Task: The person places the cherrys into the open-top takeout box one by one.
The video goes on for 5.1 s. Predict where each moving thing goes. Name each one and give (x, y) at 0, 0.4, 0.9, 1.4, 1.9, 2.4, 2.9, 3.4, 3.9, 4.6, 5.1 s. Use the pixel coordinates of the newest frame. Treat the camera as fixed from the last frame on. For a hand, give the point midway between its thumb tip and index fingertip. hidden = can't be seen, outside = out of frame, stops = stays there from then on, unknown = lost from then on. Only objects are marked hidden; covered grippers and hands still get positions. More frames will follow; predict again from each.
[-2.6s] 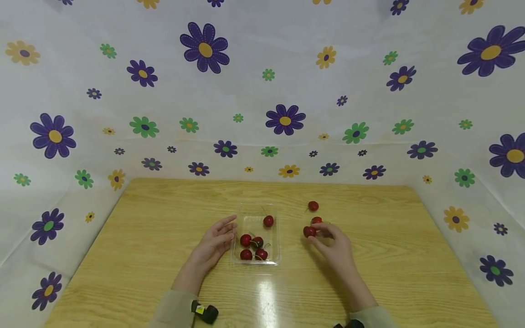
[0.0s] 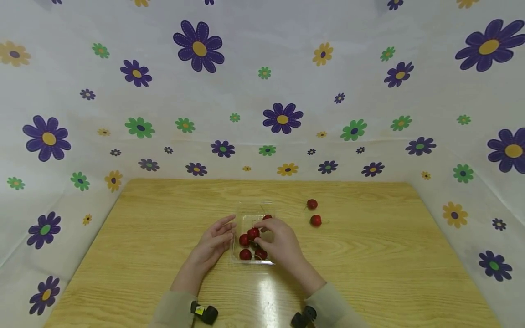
red cherry: (253, 233) (250, 222) stops
right hand: (256, 231) (257, 230) (261, 227) (277, 219) (289, 217) (299, 215) (309, 212) (315, 211) (316, 215) stops

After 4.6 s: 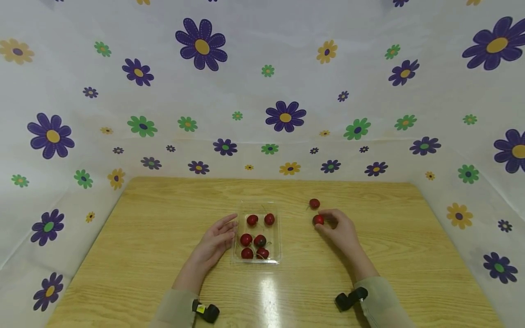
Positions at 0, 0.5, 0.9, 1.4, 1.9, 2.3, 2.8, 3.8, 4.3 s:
red cherry: (318, 220) (317, 220) (313, 220) (304, 218) (293, 218) (285, 220) (271, 223) (257, 235) (256, 236)
right hand: (317, 217) (317, 217) (312, 217) (303, 215) (293, 215) (285, 218) (270, 220) (256, 233) (255, 233)

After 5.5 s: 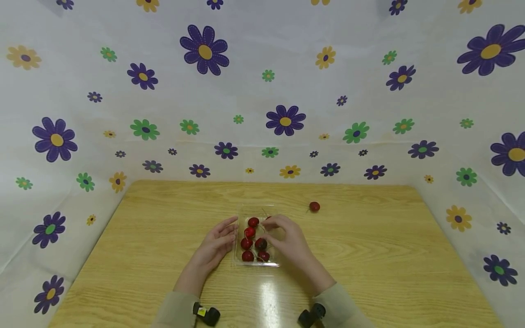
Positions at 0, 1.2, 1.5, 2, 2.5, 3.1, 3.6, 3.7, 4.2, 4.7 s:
right hand: (264, 229) (293, 214) (299, 212) (308, 208) (314, 205) stops

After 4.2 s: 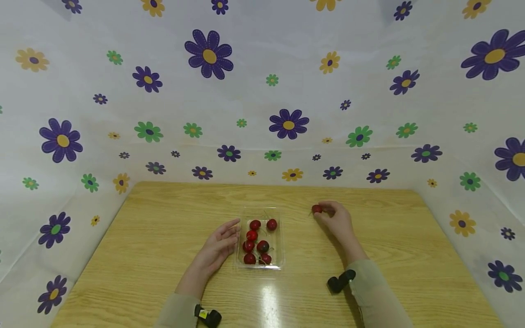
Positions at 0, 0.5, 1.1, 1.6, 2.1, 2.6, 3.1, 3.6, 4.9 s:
red cherry: (317, 210) (317, 209) (314, 210) (306, 212) (299, 213) (290, 215) (281, 219) (272, 225) (264, 235)
right hand: (318, 207) (318, 207) (315, 208) (307, 210) (299, 212) (291, 214) (283, 218) (273, 224) (265, 234)

